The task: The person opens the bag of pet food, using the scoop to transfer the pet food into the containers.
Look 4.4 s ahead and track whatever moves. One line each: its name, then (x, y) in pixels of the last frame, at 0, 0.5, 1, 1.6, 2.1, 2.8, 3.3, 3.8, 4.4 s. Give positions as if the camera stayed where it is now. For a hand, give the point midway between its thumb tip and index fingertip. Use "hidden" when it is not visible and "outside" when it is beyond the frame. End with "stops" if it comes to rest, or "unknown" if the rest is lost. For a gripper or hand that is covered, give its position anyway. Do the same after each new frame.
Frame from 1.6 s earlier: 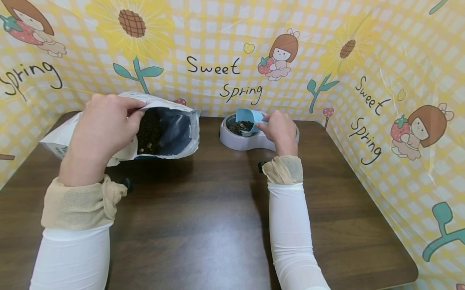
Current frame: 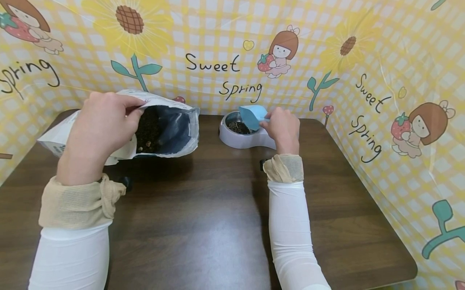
blue plastic scoop: (254, 116) (255, 114) (251, 108) (226, 120) (199, 129) (175, 128) (164, 126) (159, 139) (160, 139)
right hand: (255, 121) (261, 123) (260, 121) (251, 129) (224, 136) (191, 135) (172, 138) (172, 144) (178, 141)

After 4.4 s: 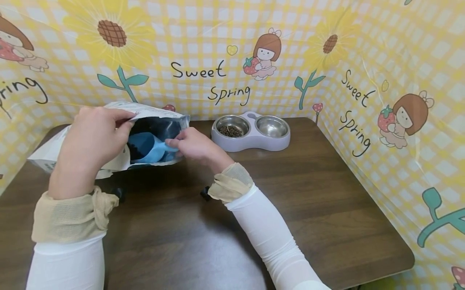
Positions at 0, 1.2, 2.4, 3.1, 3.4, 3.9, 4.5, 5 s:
blue plastic scoop: (148, 147) (159, 137) (186, 138) (223, 127) (247, 114) (250, 117) (248, 121) (246, 121)
right hand: (167, 148) (184, 139) (218, 135) (254, 129) (268, 122) (268, 124) (262, 126) (262, 127)

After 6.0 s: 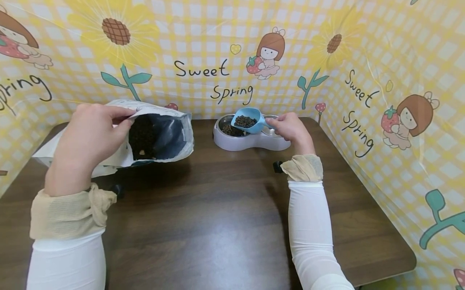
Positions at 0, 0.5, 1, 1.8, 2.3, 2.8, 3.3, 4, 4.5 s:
right hand: (265, 126) (266, 125) (264, 125) (256, 125) (256, 124) stops

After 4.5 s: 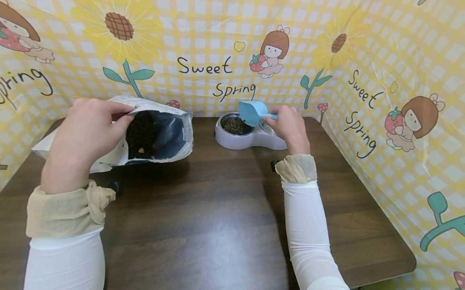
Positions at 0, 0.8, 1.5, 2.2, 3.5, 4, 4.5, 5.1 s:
blue plastic scoop: (254, 113) (255, 105) (219, 108) (190, 136) (159, 127) (151, 141) (150, 146) (149, 146)
right hand: (259, 120) (262, 118) (248, 120) (217, 141) (168, 141) (160, 150) stops

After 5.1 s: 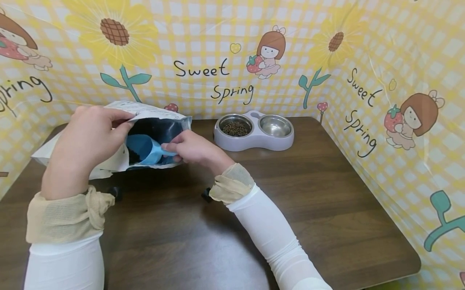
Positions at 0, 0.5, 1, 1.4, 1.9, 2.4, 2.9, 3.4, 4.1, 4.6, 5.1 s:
blue plastic scoop: (146, 150) (149, 145) (153, 142) (159, 139) (173, 137) (191, 135) (228, 129) (264, 112) (288, 121) (285, 123) (282, 123)
right hand: (161, 154) (168, 147) (176, 143) (187, 139) (200, 137) (224, 135) (258, 132) (286, 124) (296, 129) (292, 132) (289, 130)

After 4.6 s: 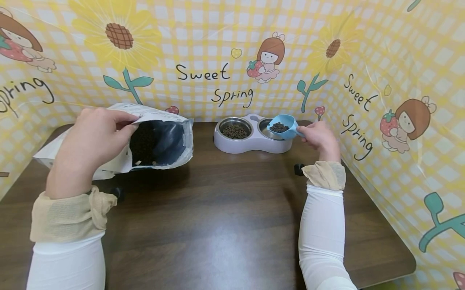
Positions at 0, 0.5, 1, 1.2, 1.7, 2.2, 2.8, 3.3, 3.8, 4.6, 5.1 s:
right hand: (291, 134) (288, 133) (287, 133) (287, 133) (285, 133) (285, 131) (284, 131) (285, 131) (284, 131) (284, 129) (286, 126)

